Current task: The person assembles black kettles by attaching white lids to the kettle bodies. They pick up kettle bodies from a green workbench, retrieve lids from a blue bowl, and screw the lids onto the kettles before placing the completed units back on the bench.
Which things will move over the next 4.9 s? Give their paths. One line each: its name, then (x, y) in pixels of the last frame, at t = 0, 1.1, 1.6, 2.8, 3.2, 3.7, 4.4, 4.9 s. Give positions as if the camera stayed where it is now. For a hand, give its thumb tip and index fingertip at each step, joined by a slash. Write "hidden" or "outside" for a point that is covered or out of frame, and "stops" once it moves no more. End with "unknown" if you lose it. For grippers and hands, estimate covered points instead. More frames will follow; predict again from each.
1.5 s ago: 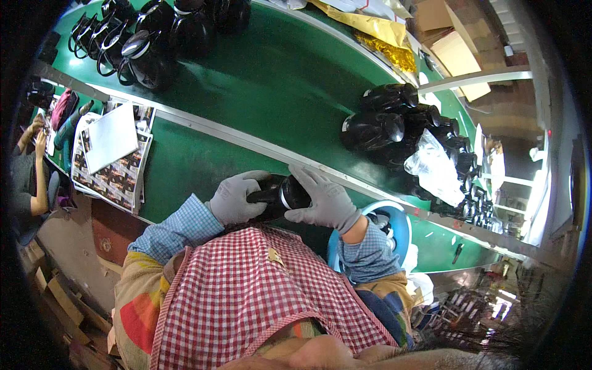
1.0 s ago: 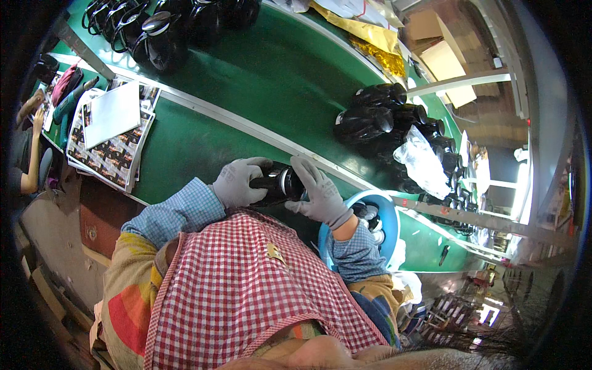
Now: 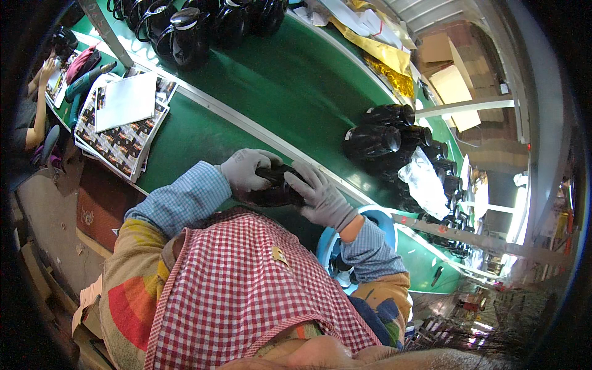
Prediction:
black kettle: (268, 186) (273, 188) (273, 188) (356, 106) (365, 107) stops
black kettle: (189, 41) (189, 41) (189, 41) (193, 41) (200, 54) (281, 178) (281, 193) (283, 191)
black and white kettle lid: (296, 187) (310, 192) (312, 193) (378, 100) (382, 100) (387, 100) stops
black and white kettle lid: (185, 18) (185, 18) (185, 18) (187, 24) (196, 34) (311, 176) (307, 193) (310, 192)
left hand: (266, 187)/(267, 175) (280, 199)/(278, 190) (283, 204)/(281, 191) (182, 57)/(162, 48) (184, 62)/(183, 52) (270, 187)/(271, 170) (279, 199)/(277, 187) (277, 199)/(274, 187)
right hand: (295, 207)/(289, 172) (312, 196)/(319, 170) (300, 208)/(314, 167) (365, 107)/(380, 89) (354, 114)/(366, 96) (297, 193)/(307, 147) (301, 217)/(295, 181) (295, 205)/(312, 165)

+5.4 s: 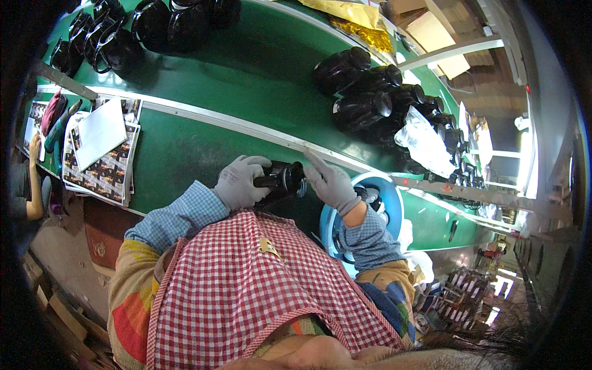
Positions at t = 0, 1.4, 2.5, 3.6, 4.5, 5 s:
black kettle: (268, 182) (275, 183) (316, 51) stops
black kettle: (189, 26) (189, 26) (188, 27) (256, 175) (253, 169) (261, 169)
black and white kettle lid: (299, 179) (301, 175) (333, 34) stops
black and white kettle lid: outside outside (188, 3) (292, 176) (283, 162) (295, 160)
left hand: (264, 192)/(259, 181) (270, 187)/(267, 173) (177, 36)/(158, 33) (262, 189)/(260, 178) (252, 163)/(255, 155) (266, 175)/(260, 170)
right hand: (302, 172)/(309, 146) (292, 170)/(305, 154) (305, 171)/(305, 152) (293, 192)/(290, 150) (291, 187)/(281, 153) (300, 168)/(304, 136)

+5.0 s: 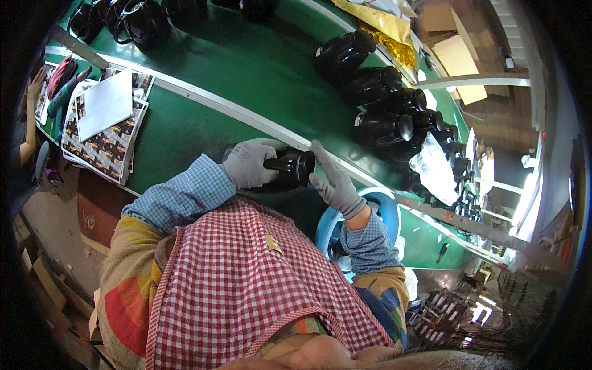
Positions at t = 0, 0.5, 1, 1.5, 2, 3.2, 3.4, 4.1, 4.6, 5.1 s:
black kettle: (268, 169) (269, 171) (270, 171) (292, 151) (344, 100) (353, 104) stops
black and white kettle lid: (307, 168) (309, 173) (313, 175) (332, 136) (369, 91) (370, 102) stops
black and white kettle lid: hidden hidden hidden hidden hidden (288, 174) (289, 173) (247, 104) outside hidden
black and white kettle lid: hidden hidden hidden hidden hidden (371, 206) (365, 203) (400, 216) (367, 174) (329, 129)
left hand: (273, 176)/(267, 169) (272, 177)/(265, 172) (277, 188)/(273, 178) (276, 146)/(275, 136) (328, 107)/(324, 84) (286, 180)/(288, 156) (287, 177)/(289, 154) (246, 107)/(243, 85) outside outside
right hand: (309, 175)/(318, 142) (299, 190)/(312, 147) (295, 193)/(312, 151) (379, 185)/(389, 171) (345, 212)/(360, 199) (354, 210)/(374, 205) (350, 201)/(368, 203) (378, 213)/(395, 210) (348, 190)/(371, 171) (307, 157)/(331, 130)

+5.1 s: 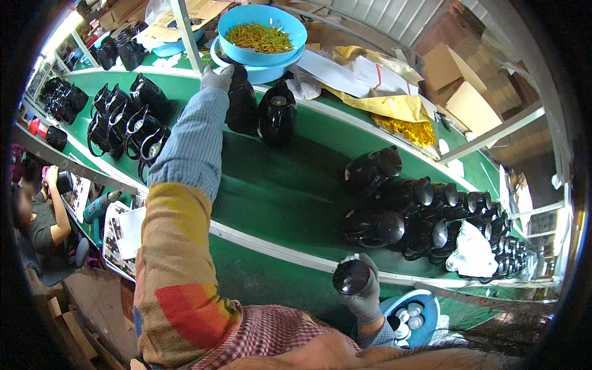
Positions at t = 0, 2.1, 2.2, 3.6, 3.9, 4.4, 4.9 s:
black kettle: (277, 116) (277, 116) (277, 116) (277, 116) (281, 111) (287, 241) (292, 316)
black and white kettle lid: (352, 277) (285, 96) (285, 96) (285, 96) (286, 94) (313, 240) (327, 336)
left hand: (232, 70)/(213, 66) (191, 104)/(198, 81) (195, 103)/(200, 80) (212, 144)/(202, 124) (290, 132)/(268, 124) (274, 246)/(268, 243) (295, 325)/(293, 318)
right hand: (336, 293)/(357, 262) (384, 329)/(399, 315) (379, 329)/(393, 312) (321, 280)/(327, 266) (320, 281)/(327, 266) (323, 279)/(343, 260) (325, 329)/(340, 297)

